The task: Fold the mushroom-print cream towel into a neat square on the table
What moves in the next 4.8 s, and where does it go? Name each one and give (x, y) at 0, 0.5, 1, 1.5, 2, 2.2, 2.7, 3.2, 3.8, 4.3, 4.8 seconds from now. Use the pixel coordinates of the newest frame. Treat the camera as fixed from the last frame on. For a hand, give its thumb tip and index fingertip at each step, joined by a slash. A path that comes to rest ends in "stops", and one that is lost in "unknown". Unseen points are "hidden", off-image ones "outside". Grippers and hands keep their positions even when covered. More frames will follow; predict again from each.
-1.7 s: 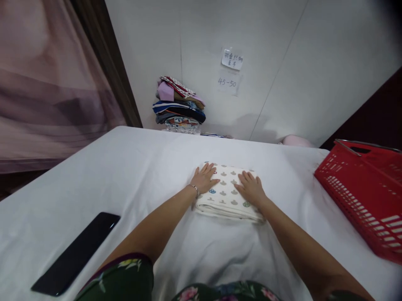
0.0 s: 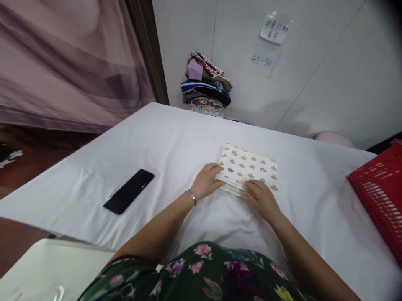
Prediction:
left hand: (224, 182)/(223, 170) (225, 181)/(227, 176) (221, 180)/(225, 180) (223, 180)/(225, 180) (224, 178)/(225, 179) (223, 178)/(226, 178) (221, 181)/(228, 181) stops

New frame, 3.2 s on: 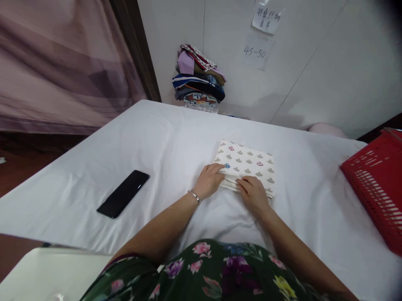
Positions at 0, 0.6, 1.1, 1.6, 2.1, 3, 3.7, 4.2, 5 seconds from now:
left hand: (223, 178)/(226, 179) (223, 177)/(226, 177) (224, 177)/(224, 181) (224, 178)/(227, 180) (224, 177)/(227, 179) (221, 177)/(224, 176) (213, 178)/(219, 175) (225, 178)/(229, 177) (226, 179)/(231, 179)
right hand: (239, 185)/(236, 182) (243, 183)/(238, 181) (242, 183)/(238, 180) (239, 185)/(237, 181) (236, 184)/(235, 179) (239, 184)/(237, 181) (239, 186)/(236, 183) (238, 186)/(233, 179) (255, 191)/(248, 185)

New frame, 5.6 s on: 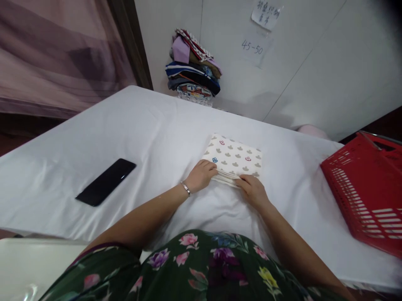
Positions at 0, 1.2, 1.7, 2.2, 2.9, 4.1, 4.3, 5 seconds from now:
left hand: (213, 172)/(217, 175) (220, 176)/(219, 175) (221, 174)/(220, 175) (220, 173)/(220, 174) (225, 178)/(223, 181) (219, 177)/(222, 176) (208, 170)/(216, 168) (199, 172)/(211, 164)
right hand: (241, 184)/(235, 182) (238, 183)/(236, 181) (240, 182)/(237, 180) (239, 181)/(237, 179) (239, 180)/(238, 181) (236, 183)/(234, 181) (237, 183)/(234, 180) (239, 195)/(232, 183)

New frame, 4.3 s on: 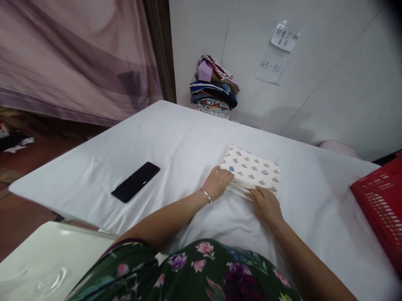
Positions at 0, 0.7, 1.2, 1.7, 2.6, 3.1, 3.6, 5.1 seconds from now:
cream mushroom-print towel: (250, 172) (247, 174) (252, 174) (252, 174) (252, 174) (252, 174) (252, 174) (270, 174)
left hand: (225, 180)/(233, 178) (217, 181)/(229, 174) (224, 189)/(231, 182) (231, 182)/(232, 182) (241, 179)/(240, 173) (238, 183)/(238, 171) (246, 174)/(242, 161) (234, 162)/(223, 159)
right hand: (253, 195)/(250, 192) (256, 208)/(248, 195) (257, 207)/(253, 192) (244, 188)/(241, 188) (243, 193)/(240, 195) (258, 177)/(262, 169) (257, 182)/(257, 176) (272, 189)/(272, 182)

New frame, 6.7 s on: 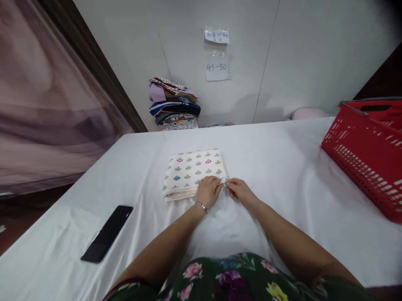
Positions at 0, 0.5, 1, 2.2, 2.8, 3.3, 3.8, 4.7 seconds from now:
left hand: (222, 184)/(222, 183) (220, 181)/(219, 180) (220, 182)/(221, 179) (166, 193)/(165, 187) (168, 196)/(165, 184) (164, 193)/(163, 183) (185, 185)/(179, 173) (188, 169)/(182, 161)
right hand: (225, 183)/(228, 186) (229, 182)/(226, 184) (223, 184)/(228, 188) (224, 186)/(229, 182) (223, 186)/(227, 179) (222, 187)/(227, 177) unknown

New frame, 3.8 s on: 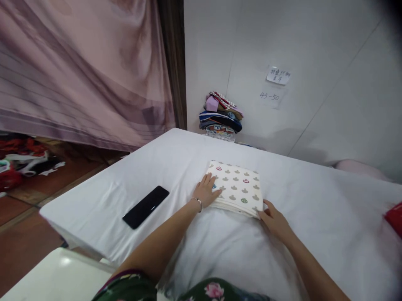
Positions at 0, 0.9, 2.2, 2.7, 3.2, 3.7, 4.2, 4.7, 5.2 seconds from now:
cream mushroom-print towel: (235, 188) (235, 188) (232, 188) (231, 188) (237, 166) (232, 185) (231, 205) stops
left hand: (220, 190)/(216, 177) (228, 177)/(222, 168) (216, 165)/(208, 163) (221, 164)/(217, 166) unknown

